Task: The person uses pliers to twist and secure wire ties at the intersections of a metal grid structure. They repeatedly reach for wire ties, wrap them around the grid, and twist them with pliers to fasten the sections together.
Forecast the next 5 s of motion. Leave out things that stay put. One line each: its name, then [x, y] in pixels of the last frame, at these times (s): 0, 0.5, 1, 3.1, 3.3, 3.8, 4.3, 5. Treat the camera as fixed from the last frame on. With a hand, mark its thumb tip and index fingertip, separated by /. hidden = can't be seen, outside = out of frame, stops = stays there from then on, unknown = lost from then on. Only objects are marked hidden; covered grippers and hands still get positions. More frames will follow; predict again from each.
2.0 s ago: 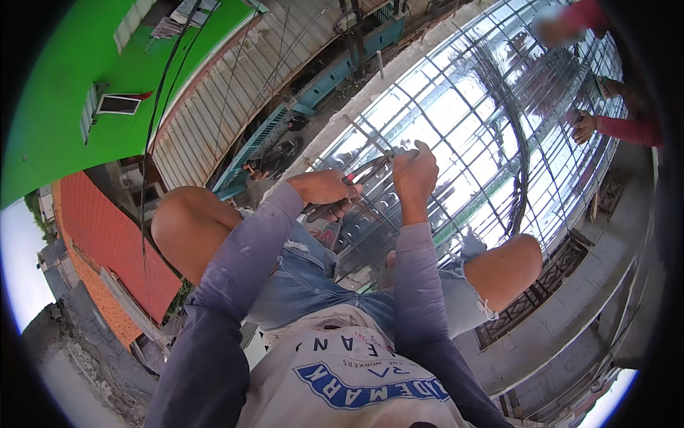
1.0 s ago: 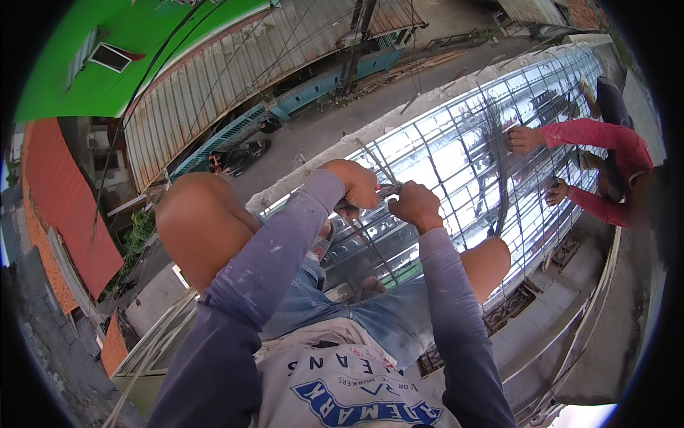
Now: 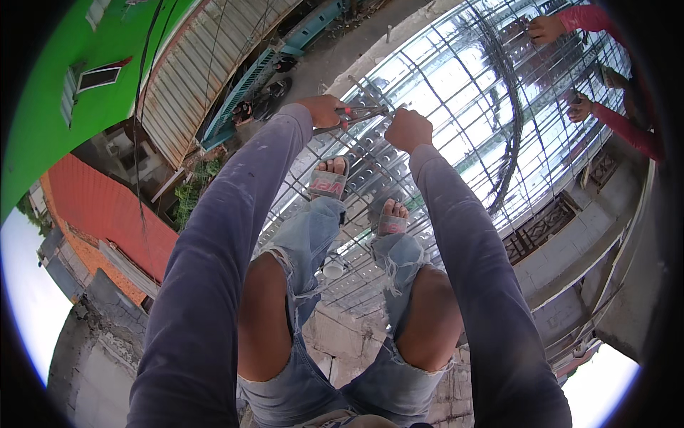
metal pliers with red handles: [358, 113] [359, 168] [379, 361] hidden hidden hidden hidden [626, 134]
left hand: [339, 129]/[349, 121] [321, 181]/[330, 184] [361, 392]/[367, 376] outside outside outside outside unknown
right hand: [392, 140]/[398, 131] [410, 204]/[434, 183] [402, 394]/[356, 361] [553, 379]/[558, 363] [550, 353]/[554, 341] [550, 329]/[554, 318] [551, 318]/[554, 306] [622, 191]/[618, 202]

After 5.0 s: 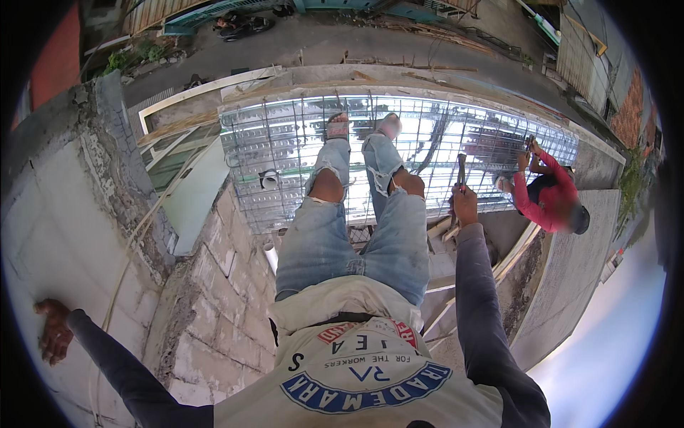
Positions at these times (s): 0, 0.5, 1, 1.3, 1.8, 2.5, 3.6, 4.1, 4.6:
metal pliers with red handles: [462, 177] [458, 173] [457, 205] [454, 201] [455, 185] [430, 243] [405, 240] [372, 207] [366, 193]
right hand: [453, 189]/[451, 192] [457, 186]/[458, 188] [453, 218]/[454, 221] [451, 216]/[453, 219] [449, 199]/[448, 205] [422, 253]/[421, 256] [396, 250]/[394, 253] [365, 215]/[361, 216] [359, 202]/[359, 202]

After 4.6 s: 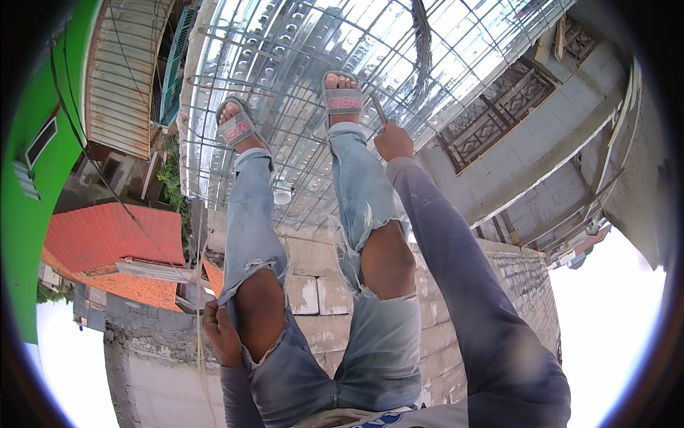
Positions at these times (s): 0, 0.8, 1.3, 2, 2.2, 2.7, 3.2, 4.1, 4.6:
thin wire tie: hidden hidden hidden hidden hidden [262, 67] [270, 44] [274, 57] [264, 49]
left hand: [223, 307]/[225, 308] [261, 187]/[264, 186] [308, 166]/[309, 160] [264, 80]/[263, 76] [265, 81]/[255, 72] [260, 65]/[257, 67] [263, 45]/[256, 52] [259, 55]/[261, 52] [261, 54]/[259, 54]
right hand: [383, 133]/[389, 129] [439, 83]/[448, 78] [431, 121]/[425, 112] [336, 50]/[335, 47] [319, 54]/[322, 46] [301, 41]/[299, 35] [291, 41]/[302, 36] [288, 57]/[302, 41] [268, 42]/[275, 45]

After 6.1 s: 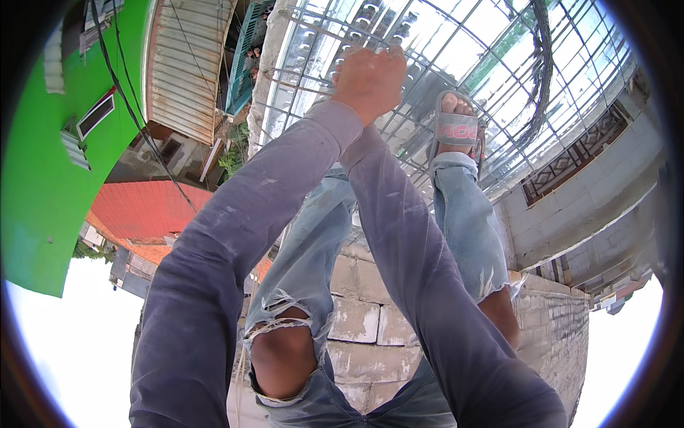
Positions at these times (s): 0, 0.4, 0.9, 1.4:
left hand: [385, 84]/[384, 68] [360, 41]/[348, 39] [365, 52]/[360, 59] [357, 56]/[360, 61]
right hand: [360, 67]/[351, 71] [351, 56]/[337, 64] [352, 65]/[343, 72] [473, 158]/[488, 162]

